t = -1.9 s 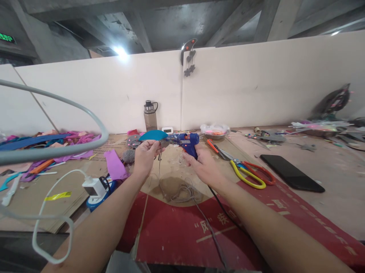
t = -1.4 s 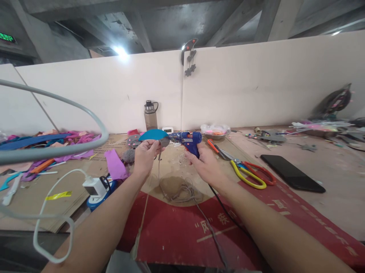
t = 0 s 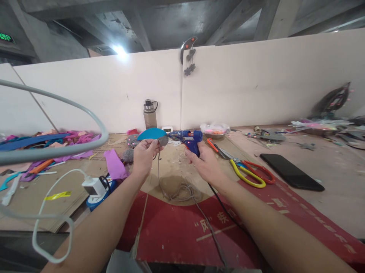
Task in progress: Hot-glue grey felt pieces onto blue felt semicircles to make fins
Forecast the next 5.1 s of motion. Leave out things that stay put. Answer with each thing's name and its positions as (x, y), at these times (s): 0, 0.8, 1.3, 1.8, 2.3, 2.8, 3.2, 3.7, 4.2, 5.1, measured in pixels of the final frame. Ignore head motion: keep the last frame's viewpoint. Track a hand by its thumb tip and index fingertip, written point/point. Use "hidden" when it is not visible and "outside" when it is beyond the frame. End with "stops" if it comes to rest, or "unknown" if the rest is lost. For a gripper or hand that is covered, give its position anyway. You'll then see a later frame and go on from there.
blue felt semicircle with grey felt and trailing cord: (153, 135) (153, 135) (153, 135) (152, 135) (153, 135) (153, 135) (155, 136) (167, 142) stops
blue hot glue gun: (191, 138) (192, 138) (196, 137) (193, 137) (195, 137) (195, 137) (190, 146) (200, 156) hidden hidden
left hand: (158, 139)/(157, 142) (157, 139)/(157, 142) (158, 139)/(156, 143) (157, 139)/(155, 143) (157, 139)/(156, 143) (157, 139)/(155, 143) (160, 140)/(158, 143) (165, 146)/(165, 146) (168, 145)/(165, 147) (170, 146)/(166, 149)
right hand: (187, 149)/(186, 145) (188, 148)/(187, 145) (191, 145)/(192, 144) (188, 147)/(187, 143) (189, 146)/(188, 142) (189, 146)/(189, 142) (189, 153)/(191, 156) (173, 151)/(177, 148) (180, 146)/(180, 148) (183, 145)/(182, 147)

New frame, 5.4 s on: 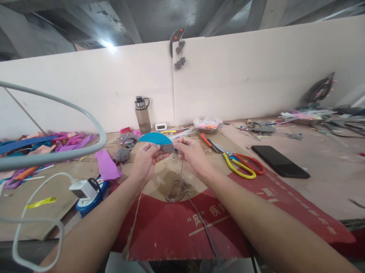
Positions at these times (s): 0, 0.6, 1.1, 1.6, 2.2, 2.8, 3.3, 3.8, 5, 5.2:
blue felt semicircle with grey felt and trailing cord: (157, 140) (161, 141) (158, 141) (158, 140) (158, 139) (159, 137) (161, 137) (169, 139) (175, 139) (175, 139)
left hand: (161, 145)/(156, 148) (165, 149)/(159, 151) (168, 146)/(166, 146) (167, 147)/(163, 150) (165, 146)/(162, 148) (165, 146)/(165, 147) (166, 146)/(164, 145) (167, 145)/(168, 147) (167, 146)/(167, 147) (164, 145)/(164, 147)
right hand: (173, 143)/(175, 146) (177, 141)/(184, 146) (173, 143)/(178, 148) (174, 143)/(179, 147) (172, 142)/(176, 147) (172, 143)/(176, 148) (173, 146)/(174, 147) (169, 148)/(170, 149) stops

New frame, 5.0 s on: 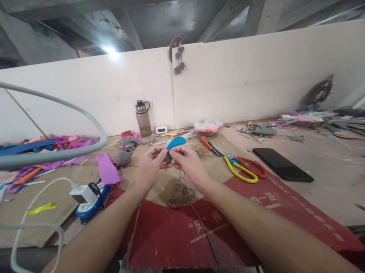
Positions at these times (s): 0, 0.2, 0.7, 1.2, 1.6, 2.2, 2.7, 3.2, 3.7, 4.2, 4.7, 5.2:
blue felt semicircle with grey felt and trailing cord: (176, 143) (176, 143) (137, 127) (149, 133) (151, 136) (158, 135) (160, 135) (160, 136) (160, 136) (159, 134) (157, 134) (155, 133)
blue hot glue gun: hidden hidden (194, 153) (188, 151) (179, 136) (174, 143) (174, 144) (174, 145) (175, 144) (176, 144) stops
left hand: (168, 150)/(168, 151) (165, 149)/(164, 151) (129, 136)/(127, 139) (140, 139)/(138, 142) (144, 141)/(143, 143) (150, 142)/(149, 144) (152, 144)/(151, 144) (153, 144)/(152, 144) (152, 144)/(150, 143) (150, 143)/(148, 144) stops
right hand: (169, 151)/(171, 154) (169, 152)/(169, 155) (170, 156)/(166, 165) (190, 156)/(191, 156) (179, 151)/(176, 143) (174, 155)/(171, 145) (174, 155)/(169, 146) (174, 156)/(170, 146) (174, 156)/(170, 146) (175, 154)/(171, 145) (176, 153)/(173, 143) (177, 153)/(174, 140)

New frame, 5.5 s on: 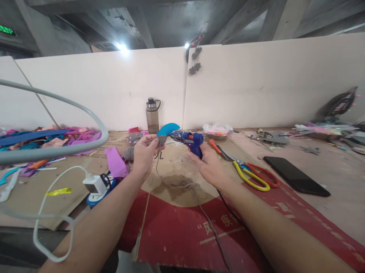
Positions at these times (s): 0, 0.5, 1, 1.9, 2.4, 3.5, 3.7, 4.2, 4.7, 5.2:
blue felt semicircle with grey felt and trailing cord: (167, 130) (168, 130) (176, 137) (186, 138) (186, 137) (185, 138) (185, 138) (187, 138) stops
blue hot glue gun: (192, 140) (193, 141) (185, 156) (185, 156) (185, 156) (185, 156) (185, 156) (185, 156) (185, 156) hidden
left hand: (160, 138)/(157, 138) (160, 138)/(156, 138) (167, 144)/(167, 141) (175, 145)/(172, 144) (174, 143)/(174, 143) (172, 142)/(171, 143) (172, 142)/(172, 143) (173, 142)/(172, 145) (173, 142)/(173, 144) (176, 144)/(178, 144)
right hand: (190, 152)/(186, 139) (190, 151)/(192, 149) (182, 151)/(184, 152) (182, 145)/(182, 149) (183, 145)/(183, 151) (182, 148)/(182, 151) (186, 145)/(186, 149) (188, 143)/(188, 148) (188, 144)/(188, 148) (190, 143)/(195, 148)

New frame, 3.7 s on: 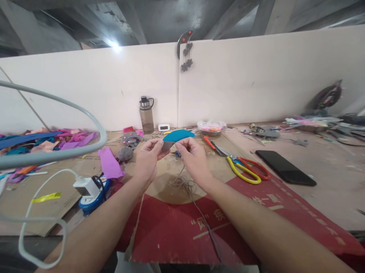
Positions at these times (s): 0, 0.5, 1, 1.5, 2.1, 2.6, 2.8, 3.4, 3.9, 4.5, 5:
blue felt semicircle with grey felt and trailing cord: (177, 136) (179, 136) (179, 136) (181, 135) (180, 136) (172, 139) (168, 142) (163, 142) (166, 141) (167, 139) (170, 141)
left hand: (164, 141)/(164, 142) (165, 141)/(164, 144) (165, 141)/(166, 142) (168, 143)/(170, 142) (167, 142)/(167, 144) (172, 146)/(175, 145) (176, 148)/(177, 145) (172, 145)/(175, 146) (172, 144)/(174, 147) (170, 143)/(169, 147) (172, 146)/(172, 151)
right hand: (178, 143)/(178, 147) (180, 141)/(180, 147) (180, 142)/(180, 146) (182, 141)/(187, 146) (179, 144)/(182, 149) (176, 145)/(174, 146) (176, 146)/(173, 147) (178, 147)/(178, 144) (179, 146)/(176, 147) (179, 147)/(180, 143) (181, 145)/(184, 144)

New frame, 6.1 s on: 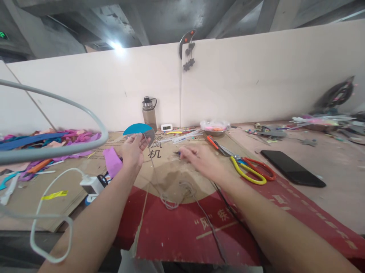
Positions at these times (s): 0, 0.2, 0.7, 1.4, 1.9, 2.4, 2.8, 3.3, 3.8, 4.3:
blue felt semicircle with grey felt and trailing cord: (140, 130) (143, 131) (148, 133) stops
blue hot glue gun: (178, 153) (190, 155) (189, 135) (183, 141) (182, 142) (183, 141) (186, 140) (187, 138) stops
left hand: (143, 133)/(141, 137) (147, 134)/(145, 137) (151, 136)/(147, 140) (155, 137)/(154, 142) (156, 137)/(155, 141) (156, 138)/(155, 142) (155, 137)/(153, 141) stops
right hand: (182, 149)/(182, 161) (191, 160)/(198, 161) (188, 150)/(186, 142) (179, 152)/(177, 148) (178, 153)/(176, 147) (179, 153)/(177, 148) (181, 151)/(179, 146) (183, 150)/(180, 143) (184, 149)/(182, 140) (185, 149)/(183, 142)

